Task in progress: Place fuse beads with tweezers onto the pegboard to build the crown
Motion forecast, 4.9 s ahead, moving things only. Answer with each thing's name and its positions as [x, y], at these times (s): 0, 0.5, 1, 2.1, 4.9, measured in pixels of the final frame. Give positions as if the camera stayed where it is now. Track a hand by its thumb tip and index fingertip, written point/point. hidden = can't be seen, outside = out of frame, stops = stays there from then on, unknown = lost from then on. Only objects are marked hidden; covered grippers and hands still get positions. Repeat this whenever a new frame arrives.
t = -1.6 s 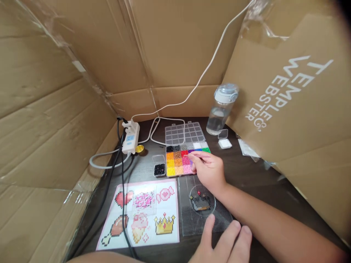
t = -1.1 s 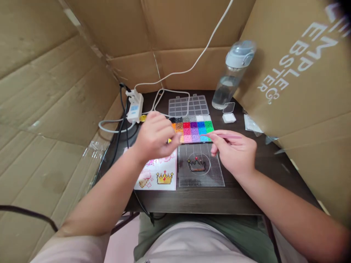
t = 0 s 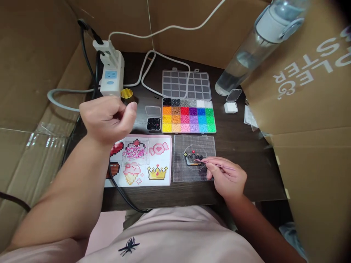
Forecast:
pink tweezers: [215, 164] [224, 172] [221, 173] [220, 172] hidden
right hand: [209, 164]/[205, 163] [216, 171]/[215, 169] [214, 172]/[211, 171] [213, 172]/[210, 169] unknown

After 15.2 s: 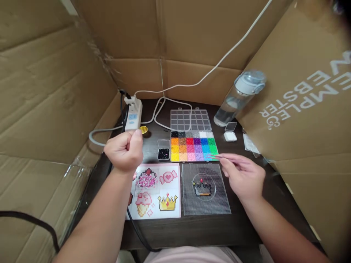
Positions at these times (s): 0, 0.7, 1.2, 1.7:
pink tweezers: [230, 160] [199, 151] stops
right hand: [220, 160]/[219, 157] [193, 151]/[192, 151] stops

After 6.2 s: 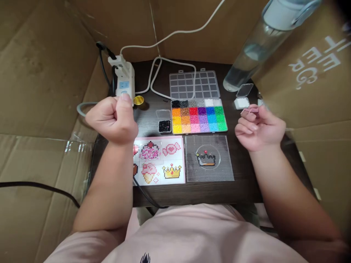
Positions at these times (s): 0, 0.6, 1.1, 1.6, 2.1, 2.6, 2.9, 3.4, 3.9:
pink tweezers: [252, 112] [252, 113] [245, 114] [242, 113] [239, 115] [237, 114] [238, 114] [236, 116] [236, 117]
left hand: [130, 95]/[120, 122] [127, 98]/[122, 125] [127, 98]/[120, 125] [128, 97]/[120, 124] [127, 98]/[121, 124] [118, 94]/[104, 123] [117, 90]/[105, 124] [118, 90]/[109, 123] [112, 91]/[107, 122]
right hand: [257, 106]/[251, 110] [257, 116]/[257, 111] [248, 117]/[248, 112] [244, 113]/[245, 110] [243, 116]/[246, 113] [242, 115]/[245, 112] [241, 115]/[246, 110] [241, 117]/[243, 113] [240, 117]/[243, 114]

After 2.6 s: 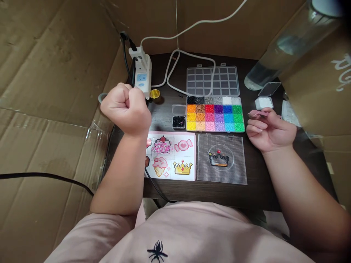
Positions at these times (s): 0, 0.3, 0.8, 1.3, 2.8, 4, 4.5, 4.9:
pink tweezers: [260, 113] [261, 113] [259, 115] [258, 116] hidden [255, 132] [252, 131] [251, 130]
left hand: [141, 83]/[125, 111] [140, 78]/[126, 112] [142, 78]/[130, 112] [138, 79]/[128, 111] [245, 230]/[249, 226] [231, 209]/[246, 203] [233, 210]/[247, 207] [232, 211]/[247, 209]

